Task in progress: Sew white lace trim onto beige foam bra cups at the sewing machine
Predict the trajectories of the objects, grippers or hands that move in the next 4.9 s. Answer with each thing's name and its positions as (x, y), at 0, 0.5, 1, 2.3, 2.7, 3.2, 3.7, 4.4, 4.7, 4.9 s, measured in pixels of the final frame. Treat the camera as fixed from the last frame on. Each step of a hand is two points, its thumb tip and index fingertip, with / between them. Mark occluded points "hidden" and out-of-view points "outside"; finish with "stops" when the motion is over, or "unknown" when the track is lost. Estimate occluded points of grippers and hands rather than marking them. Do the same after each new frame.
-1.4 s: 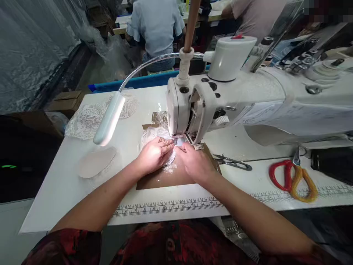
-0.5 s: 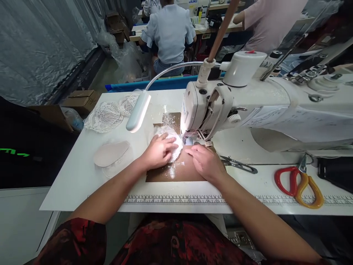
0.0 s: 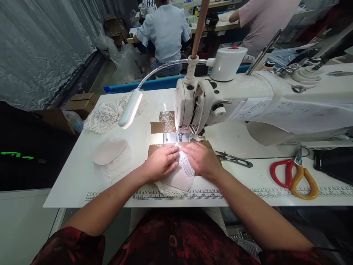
white lace bra cup piece: (175, 171) (176, 166) (168, 158) (165, 157) stops
left hand: (178, 162)/(181, 155) (179, 157)/(181, 145) (168, 151)/(179, 143) (172, 153)/(170, 158) (173, 159)/(179, 158) (174, 163)/(184, 160) (175, 163)/(184, 160) (172, 161)/(181, 153) (170, 160)/(180, 153) (170, 159)/(180, 152)
right hand: (190, 154)/(180, 150) (192, 152)/(184, 148) (191, 151)/(183, 150) (195, 168)/(188, 174) (192, 163)/(184, 163) (195, 163)/(187, 166) (197, 160)/(186, 160) (192, 161)/(184, 160) stops

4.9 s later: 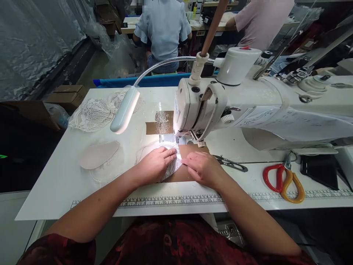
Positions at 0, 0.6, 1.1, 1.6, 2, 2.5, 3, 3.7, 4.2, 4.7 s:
white lace bra cup piece: (162, 159) (162, 146) (159, 141) (157, 137) (157, 137) (163, 160) (162, 161) (162, 156) (163, 150) (162, 145)
left hand: (166, 163)/(177, 155) (165, 150)/(175, 144) (166, 148)/(177, 146) (164, 143)/(176, 140) (164, 144)/(175, 140) (170, 155)/(170, 154) (172, 159)/(175, 153) (170, 155)/(177, 147) (168, 154)/(176, 147) (170, 152)/(177, 147)
right hand: (189, 164)/(181, 162) (187, 157)/(179, 152) (187, 154)/(178, 148) (188, 153)/(176, 146) (189, 153)/(176, 146) (189, 153)/(179, 148) stops

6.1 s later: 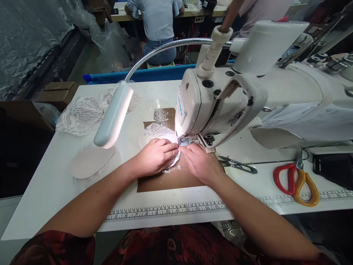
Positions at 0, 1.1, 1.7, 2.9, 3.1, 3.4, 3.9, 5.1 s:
white lace bra cup piece: (162, 146) (161, 145) (161, 145) (162, 142) (161, 142) (160, 140) (157, 134) (157, 218)
left hand: (175, 159)/(180, 152) (175, 157)/(175, 157) (174, 162)/(176, 158) (178, 158)/(179, 150) (178, 158)/(179, 150) (176, 153)/(177, 145) (170, 143)/(171, 134) (158, 188)/(161, 169)

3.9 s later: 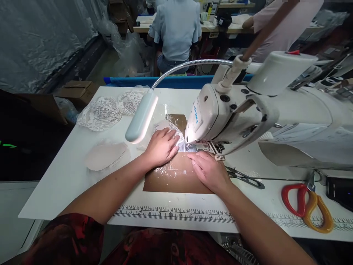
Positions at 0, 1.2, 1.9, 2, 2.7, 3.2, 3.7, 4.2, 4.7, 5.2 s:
white lace bra cup piece: (167, 137) (162, 216) (180, 182) (179, 183) (173, 174) (171, 166) (170, 166) (168, 161) stops
left hand: (178, 147)/(180, 138) (166, 188)/(169, 170) (183, 163)/(187, 157) (183, 169)/(186, 162) (182, 162)/(187, 150) (182, 167)/(187, 157) (183, 171)/(187, 159) (180, 163)/(185, 154) (180, 161)/(184, 160) (179, 160)/(185, 157)
right hand: (196, 161)/(185, 154) (198, 162)/(190, 159) (193, 168)/(187, 159) (193, 167)/(187, 154) (191, 161)/(187, 154) (197, 159)/(190, 154) stops

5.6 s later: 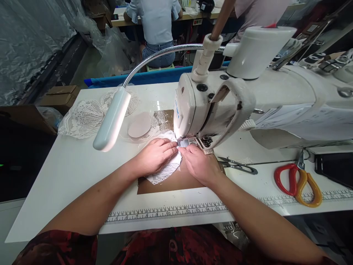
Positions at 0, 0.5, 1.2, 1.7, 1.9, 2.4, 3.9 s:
white lace bra cup piece: (163, 157) (162, 152) (161, 148) (161, 148) (161, 148) (161, 150) (157, 141)
left hand: (172, 156)/(178, 151) (168, 153)/(178, 148) (168, 158)/(179, 154) (170, 159)/(179, 151) (173, 159)/(178, 151) (172, 160)/(176, 149) (171, 152)/(175, 141)
right hand: (187, 154)/(179, 147) (189, 156)/(179, 151) (188, 159)/(178, 156) (188, 157)/(180, 153) (188, 157)/(180, 153) (190, 163)/(180, 160) (192, 159)/(180, 151)

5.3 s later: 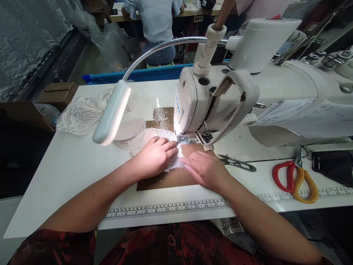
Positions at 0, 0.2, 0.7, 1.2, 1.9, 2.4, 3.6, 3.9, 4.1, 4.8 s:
white lace bra cup piece: (159, 148) (159, 146) (156, 139) (153, 136) (163, 171) (168, 172) (175, 173) (175, 179) stops
beige oval foam pad: hidden hidden hidden hidden hidden (153, 168) (161, 179) (166, 182) (168, 184) (169, 185)
black thread snips: (237, 163) (237, 163) (237, 163) (237, 163) (228, 158) (232, 158) (199, 157) (183, 162) stops
left hand: (171, 156)/(178, 150) (170, 154)/(177, 148) (165, 145)/(172, 138) (169, 146)/(169, 135) (168, 194)/(179, 190) (159, 156)/(159, 136) (171, 153)/(168, 156) (174, 156)/(174, 158) (176, 158)/(178, 160) (176, 158)/(178, 160)
right hand: (188, 164)/(183, 162) (186, 163)/(181, 159) (182, 156)/(176, 148) (184, 158)/(177, 149) (237, 164)/(225, 154) (234, 160)/(228, 155) (191, 155)/(187, 150) (186, 164)/(179, 149) (185, 161)/(178, 148) (186, 161)/(180, 148)

